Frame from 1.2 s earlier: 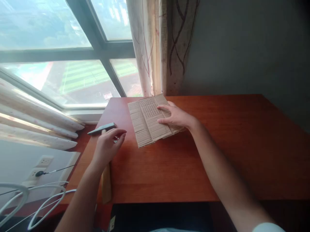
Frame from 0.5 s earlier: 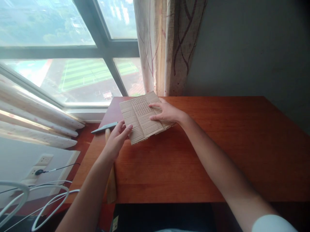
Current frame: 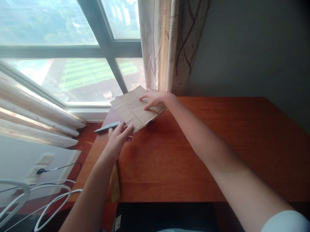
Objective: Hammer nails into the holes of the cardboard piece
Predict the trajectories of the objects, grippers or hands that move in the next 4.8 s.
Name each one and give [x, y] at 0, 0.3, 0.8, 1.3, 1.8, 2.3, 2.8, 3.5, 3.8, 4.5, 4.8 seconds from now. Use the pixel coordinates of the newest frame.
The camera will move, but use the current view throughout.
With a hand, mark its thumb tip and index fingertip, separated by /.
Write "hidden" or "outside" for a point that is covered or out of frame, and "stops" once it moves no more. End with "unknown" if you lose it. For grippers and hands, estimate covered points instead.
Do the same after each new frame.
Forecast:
left hand: [135, 126]/[135, 126] [142, 137]/[141, 136] [179, 153]/[182, 151] [184, 141]/[183, 148] [184, 143]/[182, 149] stops
right hand: [145, 111]/[139, 100] [148, 109]/[138, 101] [180, 132]/[174, 135] [182, 137]/[174, 137] stops

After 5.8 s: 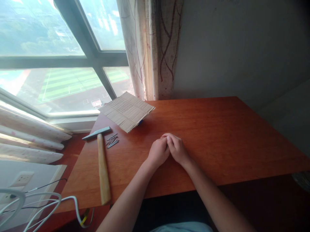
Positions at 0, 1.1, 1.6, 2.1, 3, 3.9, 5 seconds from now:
right hand: [168, 137]/[162, 139] [162, 147]/[159, 144] [161, 150]/[159, 150] [159, 153]/[157, 152] [156, 157]/[156, 158] [156, 158]/[154, 159] [158, 155]/[157, 156]

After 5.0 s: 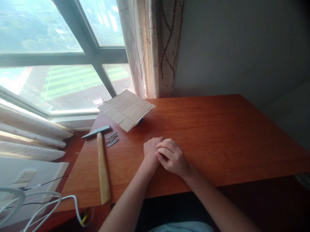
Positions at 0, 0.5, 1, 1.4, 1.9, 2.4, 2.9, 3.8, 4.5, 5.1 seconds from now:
perforated cardboard piece: [127, 110] [127, 110] [127, 110] [127, 110] [127, 110] [127, 110] [127, 110] [128, 109] [152, 124] [167, 134]
wooden-handled hammer: [102, 160] [102, 160] [102, 160] [102, 160] [97, 159] [134, 150] [194, 142] [198, 138] stops
left hand: [162, 142]/[163, 147] [165, 142]/[163, 146] [152, 146]/[154, 143] [114, 153]/[102, 149] [103, 148]/[102, 149] [146, 157]/[134, 145] [194, 158]/[191, 143] [134, 106]/[128, 100] [155, 125]/[155, 115] [168, 133]/[170, 124]
right hand: [158, 154]/[157, 155] [166, 143]/[165, 147] [165, 140]/[167, 147] [164, 142]/[167, 149] [163, 143]/[167, 149] [164, 140]/[160, 141] [185, 121]/[188, 127] [188, 119]/[188, 125] [187, 120]/[187, 123] [187, 124]/[186, 122]

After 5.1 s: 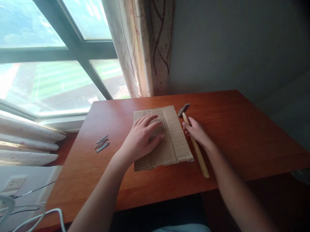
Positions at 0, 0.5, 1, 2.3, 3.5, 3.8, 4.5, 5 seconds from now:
bunch of metal nails: [102, 144] [102, 144] [102, 144] [104, 147] [105, 146] [107, 144] stops
left hand: [161, 135]/[163, 125] [119, 132]/[119, 128] [101, 142]/[100, 140] [104, 143]/[106, 140] [103, 143]/[101, 145] [105, 142]/[102, 144] [102, 147]/[100, 148] [103, 155]/[104, 155]
right hand: [182, 123]/[182, 122] [182, 121]/[183, 123] [184, 120]/[180, 120] [181, 119]/[176, 120] [185, 117]/[180, 118] stops

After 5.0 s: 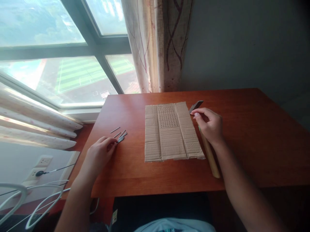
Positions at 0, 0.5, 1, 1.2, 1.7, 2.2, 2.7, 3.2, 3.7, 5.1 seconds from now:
left hand: [115, 144]/[116, 144] [121, 139]/[121, 139] [114, 131]/[116, 131] [116, 134]/[117, 133] [118, 135]/[119, 135] [126, 137]/[122, 133] [124, 135]/[124, 133] [126, 136]/[125, 136] [125, 137]/[125, 139] [169, 123]/[169, 123]

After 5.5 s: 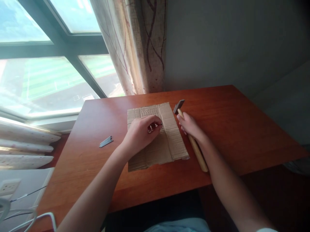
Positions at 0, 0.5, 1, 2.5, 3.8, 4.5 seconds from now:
wooden-handled hammer: [190, 135] [191, 136] [194, 138] [194, 128] [189, 131] [211, 110]
left hand: [157, 128]/[160, 127] [160, 128]/[163, 129] [160, 128]/[164, 128] [160, 129]/[161, 131] [151, 138]/[153, 131] [152, 138]/[154, 131]
right hand: [177, 116]/[180, 119] [177, 118]/[178, 118] [180, 118]/[185, 124] [185, 128]/[200, 135] [181, 131]/[195, 138] [203, 102]/[208, 119]

